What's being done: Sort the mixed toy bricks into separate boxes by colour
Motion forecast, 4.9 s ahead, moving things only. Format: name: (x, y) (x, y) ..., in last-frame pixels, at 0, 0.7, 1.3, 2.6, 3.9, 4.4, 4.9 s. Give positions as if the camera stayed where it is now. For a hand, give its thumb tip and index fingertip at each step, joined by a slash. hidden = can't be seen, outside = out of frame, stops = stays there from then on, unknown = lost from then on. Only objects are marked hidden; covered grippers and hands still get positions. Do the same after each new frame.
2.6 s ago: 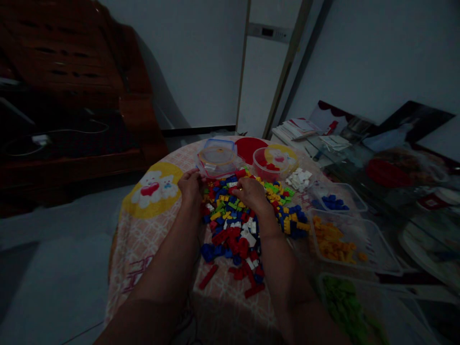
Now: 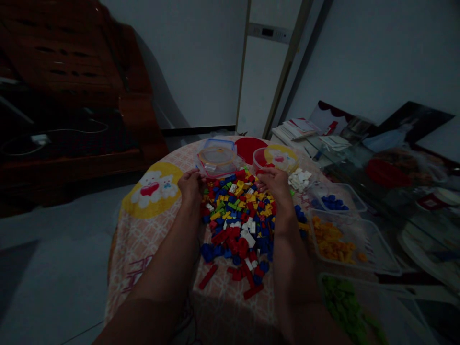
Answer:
small red toy brick: (259, 172) (270, 167) hidden hidden hidden hidden hidden
small red toy brick: hidden hidden hidden hidden hidden (256, 181) (278, 170)
right hand: (257, 176)/(259, 173) (273, 170)/(274, 168) (252, 183)/(250, 184) (271, 170)/(272, 168) (247, 199)/(243, 196) (256, 187)/(253, 187) (282, 168)/(287, 163)

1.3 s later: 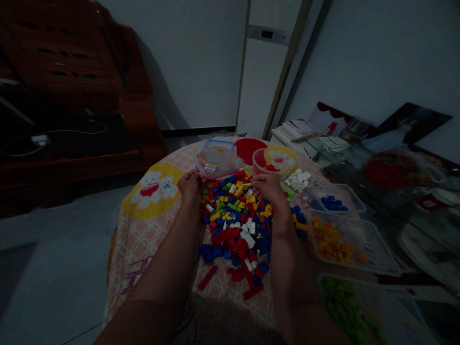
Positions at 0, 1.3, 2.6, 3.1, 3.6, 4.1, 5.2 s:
small red toy brick: hidden hidden hidden (256, 182) (278, 170) hidden hidden
right hand: (252, 184)/(250, 184) (271, 171)/(271, 169) (246, 199)/(243, 197) (255, 188)/(253, 188) (282, 169)/(286, 164) (254, 175)/(251, 173) (254, 177)/(247, 177)

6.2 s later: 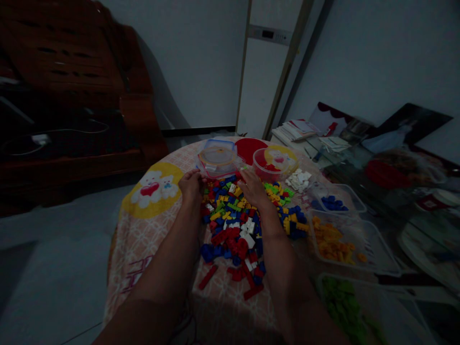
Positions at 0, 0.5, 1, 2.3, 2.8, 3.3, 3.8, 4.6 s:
right hand: (239, 181)/(236, 172) (243, 182)/(241, 190) (257, 170)/(253, 166) (242, 186)/(234, 188) (240, 189)/(234, 193) (239, 189)/(235, 194) (243, 185)/(238, 190) (247, 182)/(245, 187)

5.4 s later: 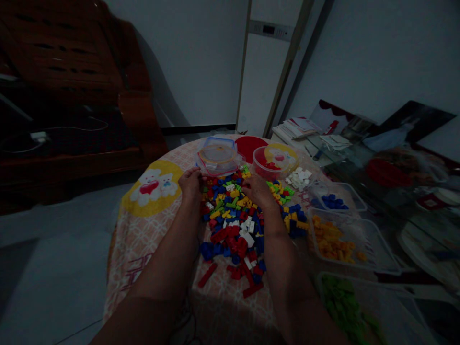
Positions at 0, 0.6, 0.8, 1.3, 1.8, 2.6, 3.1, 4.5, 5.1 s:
right hand: (244, 189)/(242, 191) (251, 187)/(249, 188) (255, 183)/(251, 183) (252, 189)/(251, 189) (252, 179)/(252, 179) (256, 173)/(252, 173) (247, 185)/(246, 192) (246, 185)/(242, 182) (245, 184)/(242, 181)

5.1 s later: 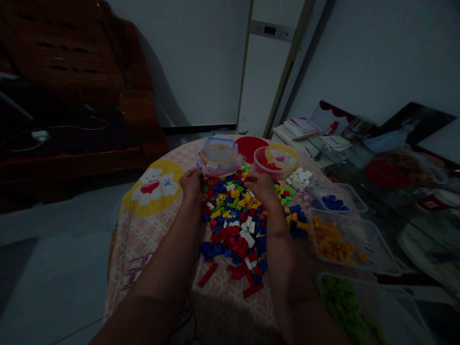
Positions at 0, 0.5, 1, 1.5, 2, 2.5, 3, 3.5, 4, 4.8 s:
small red toy brick: hidden hidden hidden hidden (250, 176) (276, 164) hidden hidden hidden hidden
right hand: (246, 184)/(242, 182) (268, 170)/(270, 165) (257, 173)/(254, 170) (247, 189)/(239, 180) (251, 181)/(247, 180) (275, 167)/(277, 159) (266, 188)/(263, 193) (264, 194)/(261, 194) (266, 175)/(265, 179) (266, 190)/(266, 195)

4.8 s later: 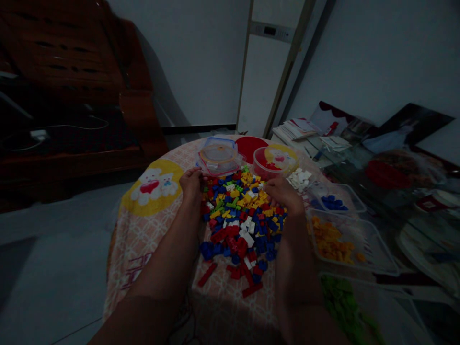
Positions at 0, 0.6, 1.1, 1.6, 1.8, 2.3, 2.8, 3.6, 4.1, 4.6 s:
right hand: (265, 190)/(266, 195) (260, 199)/(258, 199) (258, 201)/(251, 197) (259, 197)/(249, 195) (261, 197)/(253, 193) (259, 202)/(251, 197) (277, 172)/(275, 167) (280, 192)/(275, 195) (268, 198)/(266, 200) (266, 198)/(261, 194)

